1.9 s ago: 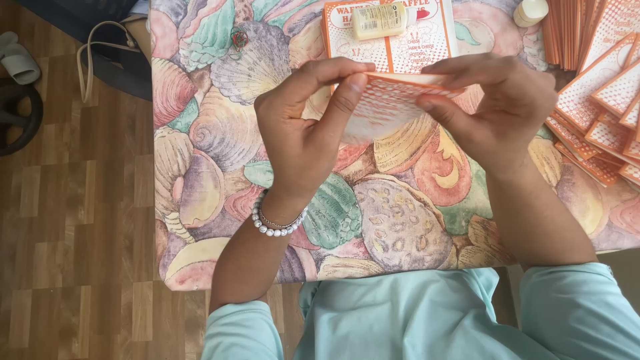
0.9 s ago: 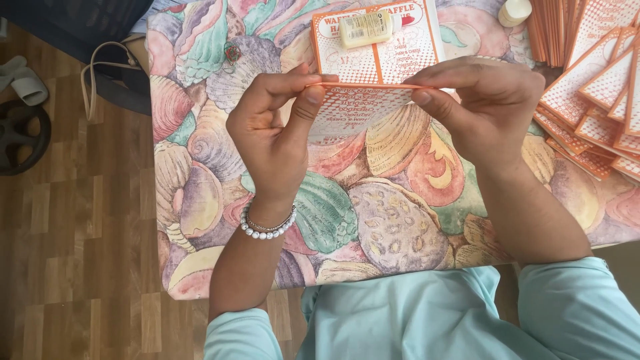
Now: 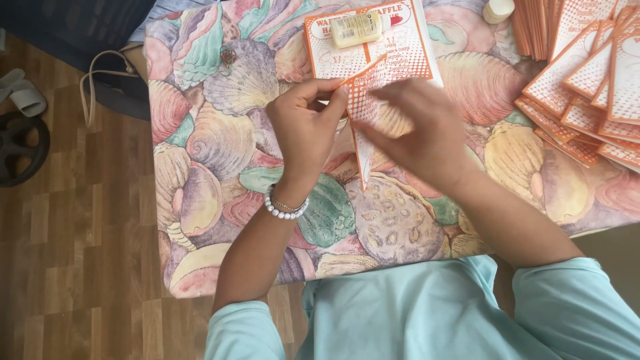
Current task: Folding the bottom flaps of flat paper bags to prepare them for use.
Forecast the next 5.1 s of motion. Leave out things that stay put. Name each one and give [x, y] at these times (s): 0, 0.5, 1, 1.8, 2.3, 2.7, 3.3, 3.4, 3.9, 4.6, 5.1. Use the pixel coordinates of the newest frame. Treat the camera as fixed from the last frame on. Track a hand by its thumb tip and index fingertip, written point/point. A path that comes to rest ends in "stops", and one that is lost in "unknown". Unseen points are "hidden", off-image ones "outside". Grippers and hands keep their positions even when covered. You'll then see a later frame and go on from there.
folded orange-and-white paper bag: [366, 112] [379, 87] [479, 77] [410, 153] [402, 156] [401, 155] [399, 154] [404, 150] [400, 152] [408, 152] [426, 156]
left hand: [344, 87]/[344, 84] [364, 91]/[358, 79] [364, 108]/[362, 102] [377, 176]/[385, 148] [372, 178]/[387, 149] [372, 179]/[386, 150] [372, 179]/[386, 150] [372, 178]/[385, 149] [374, 177]/[384, 147] [373, 177]/[385, 146] [410, 141]/[407, 133]
right hand: [352, 124]/[370, 98] [392, 103]/[393, 106] [458, 118]/[453, 125] [396, 182]/[397, 185] [445, 178]/[438, 182] [405, 145]/[394, 135] [446, 150]/[441, 148] [424, 183]/[413, 180] [402, 149]/[386, 132] [432, 186]/[423, 182] [429, 157]/[442, 119]

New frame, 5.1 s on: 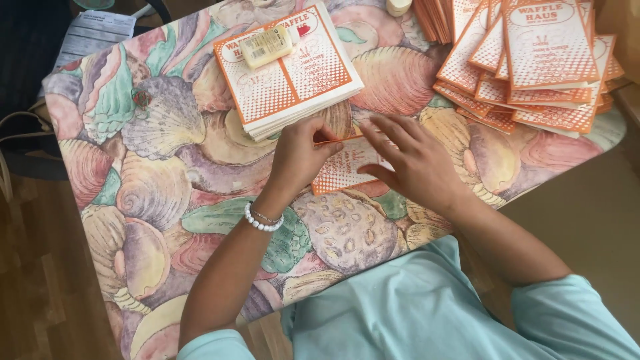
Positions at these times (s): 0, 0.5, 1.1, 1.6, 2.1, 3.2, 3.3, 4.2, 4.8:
folded orange-and-white paper bag: [358, 162] [354, 92] [563, 38] [530, 47] stops
unfolded Waffle Haus paper bag sheet: [285, 68] [285, 68] [285, 68] [282, 62] [283, 61] [285, 64] [286, 66] [284, 68] outside
small glue bottle with red tip: [266, 46] [266, 46] [266, 46] [266, 46] [266, 46] [266, 46] [266, 46] [251, 7] [247, 55]
left hand: [342, 149]/[336, 142] [313, 104]/[303, 101] [273, 130]/[258, 97] [261, 108]/[259, 107] [261, 124]/[256, 121] [255, 110]/[251, 108] [253, 111]/[250, 106] [250, 96]/[241, 104] [166, 5]/[175, 7]
right hand: [358, 164]/[359, 127] [428, 120]/[453, 46] [605, 4]/outside [271, 120]/[265, 101] [286, 86]/[282, 94] [271, 108]/[274, 97] [273, 107]/[275, 100] [272, 18]/outside [260, 81]/[247, 53]

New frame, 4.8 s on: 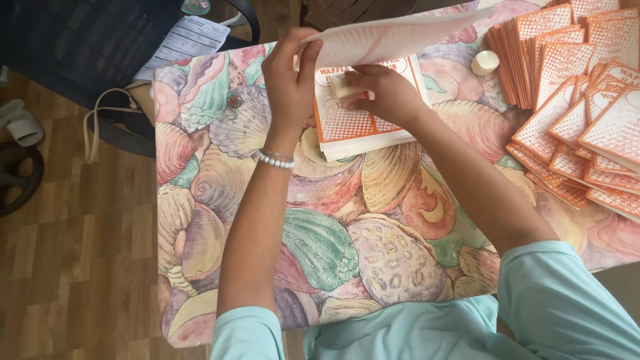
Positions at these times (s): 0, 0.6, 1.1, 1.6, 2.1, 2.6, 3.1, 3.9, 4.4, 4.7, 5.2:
unfolded Waffle Haus paper bag sheet: [385, 38] [367, 149] [370, 140] [377, 149] [375, 146] [375, 147] [379, 147] [375, 142] [376, 140] [379, 141] [381, 168]
left hand: [317, 40]/[319, 41] [312, 138]/[315, 140] [315, 155]/[322, 153] [318, 158]/[323, 153] [321, 163]/[330, 161] [320, 159]/[323, 150] [321, 160]/[330, 158] [317, 161]/[326, 162] [321, 159]/[327, 158] [324, 160]/[328, 156] [336, 193]/[332, 210]
right hand: [349, 109]/[345, 83] [423, 143]/[432, 128] [417, 147]/[428, 127] [417, 152]/[428, 132] [420, 153]/[430, 135] [420, 147]/[429, 124] [416, 155]/[427, 138] [418, 154]/[427, 137] [411, 158]/[419, 143] [417, 154]/[436, 110] [373, 136]/[393, 135]

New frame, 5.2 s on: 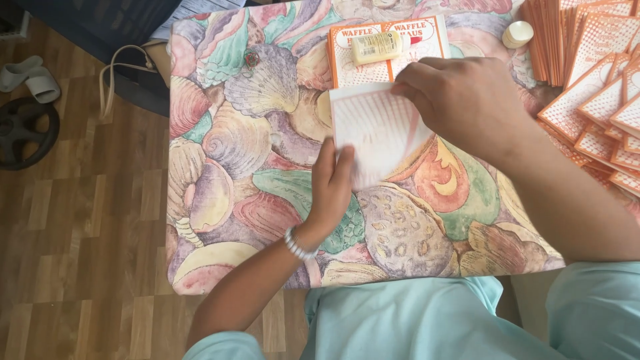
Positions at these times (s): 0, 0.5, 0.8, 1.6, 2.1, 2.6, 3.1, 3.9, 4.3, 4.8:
unfolded Waffle Haus paper bag sheet: [400, 125] [403, 192] stops
left hand: [350, 148]/[345, 167] [344, 153]/[346, 138] [348, 152]/[353, 144] [348, 152]/[349, 151] [348, 151]/[352, 154] [347, 151]/[351, 152] [350, 154]/[357, 156] [352, 157]/[357, 158] [349, 157]/[356, 158] [349, 160]/[353, 161]
right hand: [395, 87]/[416, 88] [383, 147]/[382, 144] [385, 147]/[380, 144] [383, 149]/[383, 144] [398, 146]/[393, 147] [402, 146]/[397, 148] [400, 155]/[401, 156] [399, 154]/[381, 150] [396, 156]/[392, 152] [398, 154]/[390, 151]

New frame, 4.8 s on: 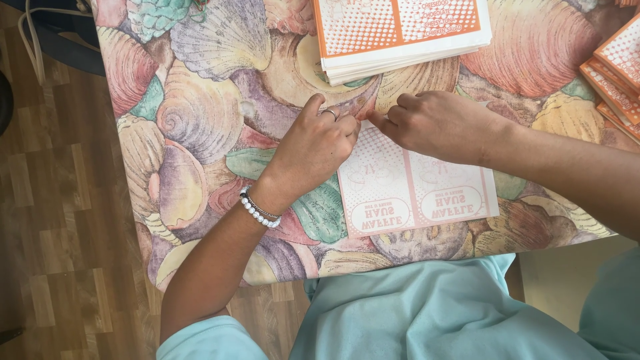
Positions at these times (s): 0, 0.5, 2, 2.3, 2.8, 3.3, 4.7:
left hand: [343, 134]/[348, 135] [328, 135]/[328, 136] [330, 150]/[332, 131] [343, 133]/[356, 128] [340, 134]/[347, 131] [368, 151]/[381, 123] [368, 149]/[394, 115]
right hand: [405, 126]/[395, 122] [407, 127]/[390, 123] [408, 130]/[387, 121] [405, 133]/[386, 122] [403, 129]/[381, 121] [403, 129]/[401, 126] [467, 120]/[434, 109]

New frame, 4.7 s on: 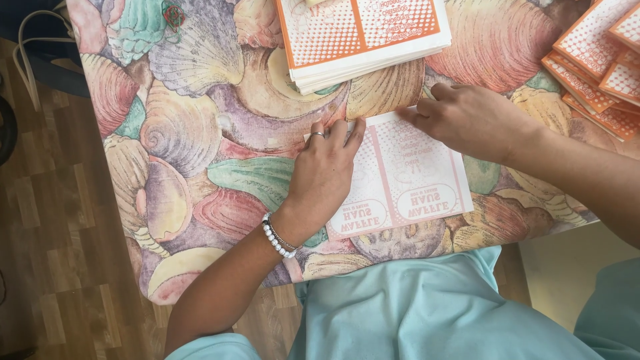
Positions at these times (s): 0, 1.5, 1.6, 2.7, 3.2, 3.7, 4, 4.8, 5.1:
unfolded Waffle Haus paper bag sheet: [383, 170] [386, 168] [385, 168] [382, 172] [385, 174] [384, 170] [387, 171] [395, 95] [397, 108]
left hand: [340, 152]/[361, 118] [352, 146]/[378, 114] [351, 147]/[379, 113] [325, 156]/[340, 129] [328, 157]/[348, 132] [396, 143]/[387, 106] [398, 142]/[394, 120] [341, 121]/[346, 104] [344, 128]/[336, 142]
right hand: [434, 118]/[402, 109] [450, 110]/[440, 108] [468, 106]/[456, 103] [409, 121]/[404, 119] [372, 129]/[370, 131] [447, 111]/[442, 112] [499, 73]/[481, 63] [391, 114]/[407, 77] [307, 83]/[312, 87]

